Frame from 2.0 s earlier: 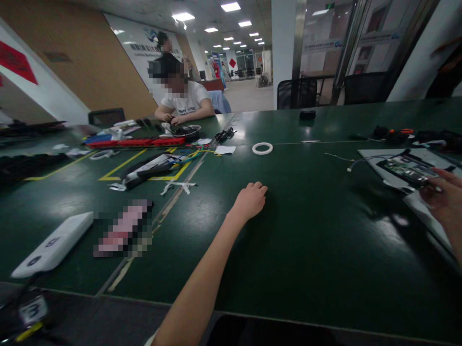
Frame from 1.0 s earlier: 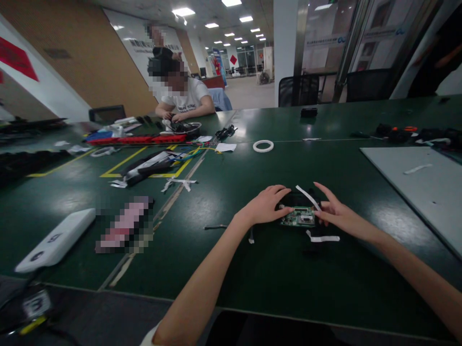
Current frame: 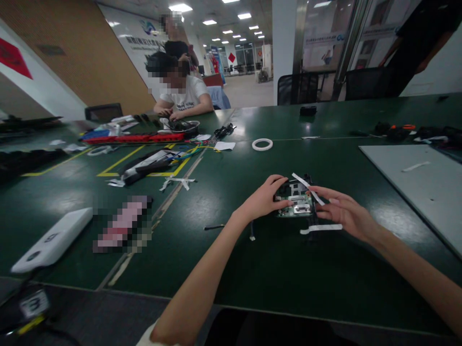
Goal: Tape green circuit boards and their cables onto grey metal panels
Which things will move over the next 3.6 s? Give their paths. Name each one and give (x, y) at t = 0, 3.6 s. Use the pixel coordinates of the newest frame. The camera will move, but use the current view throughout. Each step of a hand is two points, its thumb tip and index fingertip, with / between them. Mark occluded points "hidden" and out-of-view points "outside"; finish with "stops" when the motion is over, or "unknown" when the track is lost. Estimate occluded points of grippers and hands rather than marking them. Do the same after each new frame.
green circuit board in black bracket with cables: (296, 202) (297, 214)
white tape strip: (322, 228) (315, 237)
left hand: (291, 203)/(292, 180) (295, 210)/(292, 192)

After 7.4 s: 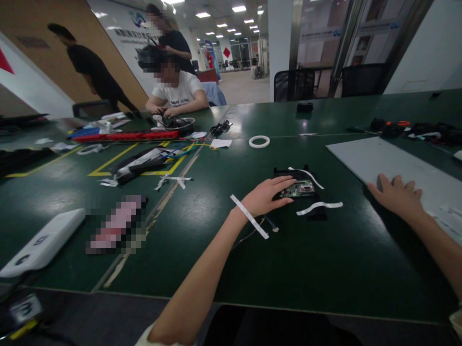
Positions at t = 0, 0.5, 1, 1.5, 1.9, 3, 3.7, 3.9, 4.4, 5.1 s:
green circuit board in black bracket with cables: (297, 187) (296, 180) (293, 179) (295, 182) (295, 191) (294, 199) (288, 204) stops
grey metal panel: (406, 178) (378, 188) (330, 195) (303, 204) (301, 207) (300, 207) (289, 211) stops
white tape strip: (249, 216) (247, 215) (244, 213) (247, 215) (250, 217) (239, 206) (240, 211) (242, 212) (242, 212) (255, 214)
white tape strip: (320, 205) (318, 199) (315, 195) (315, 199) (313, 208) (314, 217) (307, 224) stops
left hand: (291, 201)/(298, 182) (289, 195)/(297, 173) (285, 193)/(292, 171) (288, 196)/(295, 175) (290, 203)/(297, 185) (266, 187)/(257, 177) (280, 221)/(278, 180) (278, 222)/(281, 181) (275, 220)/(283, 181) (286, 188)/(290, 180)
right hand: (369, 184)/(381, 178) (337, 199)/(339, 181) (317, 230)/(306, 207) (310, 254)/(291, 221) (313, 261)/(294, 251) (348, 191)/(348, 178) (339, 194)/(338, 182) (339, 194)/(338, 182) (339, 194)/(338, 182) (323, 203)/(311, 190)

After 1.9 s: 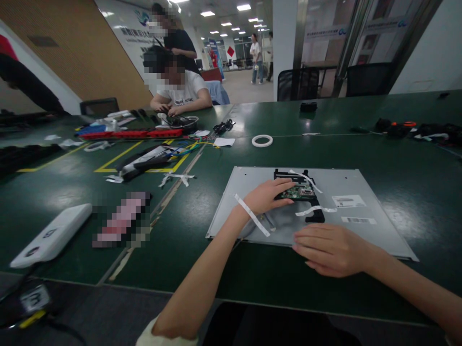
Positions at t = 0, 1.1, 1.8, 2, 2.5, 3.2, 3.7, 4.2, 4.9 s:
green circuit board in black bracket with cables: (297, 190) (296, 199) (290, 204) stops
grey metal panel: (303, 207) (302, 207) (291, 210) stops
white tape strip: (252, 215) (241, 204) (242, 210) (244, 210) (244, 210) (257, 213) stops
white tape strip: (315, 208) (316, 217) (309, 223) stops
left hand: (292, 202)/(299, 185) (268, 186)/(260, 176) (281, 221)/(280, 180) (279, 221)/(284, 180) (277, 219)/(285, 181) (288, 188)/(292, 179) (292, 191)/(295, 184) stops
right hand: (314, 260)/(296, 250) (350, 191)/(352, 179) (342, 195)/(341, 182) (342, 195)/(341, 182) (342, 194)/(341, 182) (325, 203)/(313, 190) (320, 214)/(304, 201) (319, 220)/(307, 206) (321, 223)/(315, 220)

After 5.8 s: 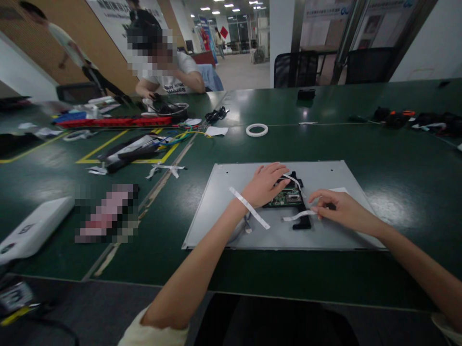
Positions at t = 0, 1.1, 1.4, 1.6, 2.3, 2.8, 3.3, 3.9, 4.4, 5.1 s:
white tape strip: (250, 208) (246, 210) (245, 212) (247, 213) (257, 219) (264, 227) (261, 224) (258, 220) (259, 221) (268, 234)
white tape strip: (301, 213) (313, 200) (309, 204) (311, 202) (308, 203) (306, 212) stops
left hand: (289, 182)/(293, 174) (308, 204)/(306, 208) (308, 208)/(310, 209) (307, 204)/(309, 206) (304, 205)/(301, 212) (298, 215)/(294, 224) (296, 215)/(290, 222) (294, 216)/(290, 222) (299, 215)/(289, 222) (298, 216)/(289, 218)
right hand: (314, 210)/(309, 206) (321, 200)/(313, 193) (316, 206)/(311, 208) (317, 204)/(315, 209) (314, 201)/(319, 210) (312, 209)/(315, 216) (310, 211)/(312, 218) (310, 211)/(312, 221) (311, 212)/(311, 219) (312, 214)/(319, 215)

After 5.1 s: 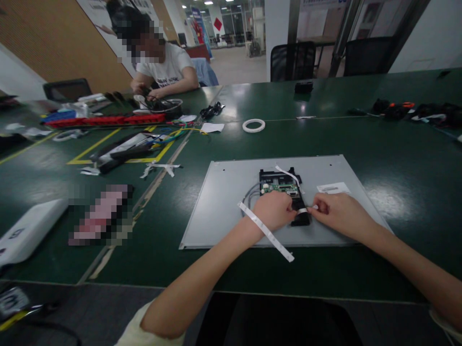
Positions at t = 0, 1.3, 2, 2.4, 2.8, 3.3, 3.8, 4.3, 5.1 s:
white tape strip: (266, 232) (242, 210) (248, 216) (239, 213) (282, 185) (277, 190) (281, 201) (280, 167) (243, 181)
left hand: (296, 213)/(287, 216) (287, 216)/(284, 220) (279, 190)/(277, 198) (275, 189)/(274, 195) (256, 171)/(255, 177) (255, 199)/(260, 183) (267, 206)/(276, 208) (242, 217)/(247, 189) (233, 202)/(240, 181)
right hand: (311, 210)/(318, 212) (310, 215)/(299, 191) (309, 212)/(299, 193) (276, 242)/(264, 240) (310, 183)/(304, 182) (308, 184)/(302, 181) (301, 194)/(297, 196) (312, 177)/(308, 175) (257, 194)/(249, 191)

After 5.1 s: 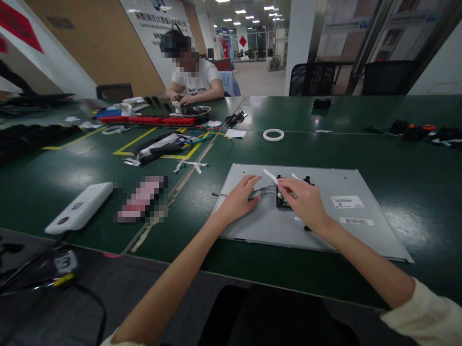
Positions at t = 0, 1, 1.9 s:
white tape strip: (273, 178) (266, 196) (267, 197)
left hand: (258, 197)/(266, 179) (264, 199)/(264, 175) (258, 146)/(255, 135)
right hand: (283, 190)/(276, 187) (262, 225)/(263, 215) (338, 210)/(330, 190)

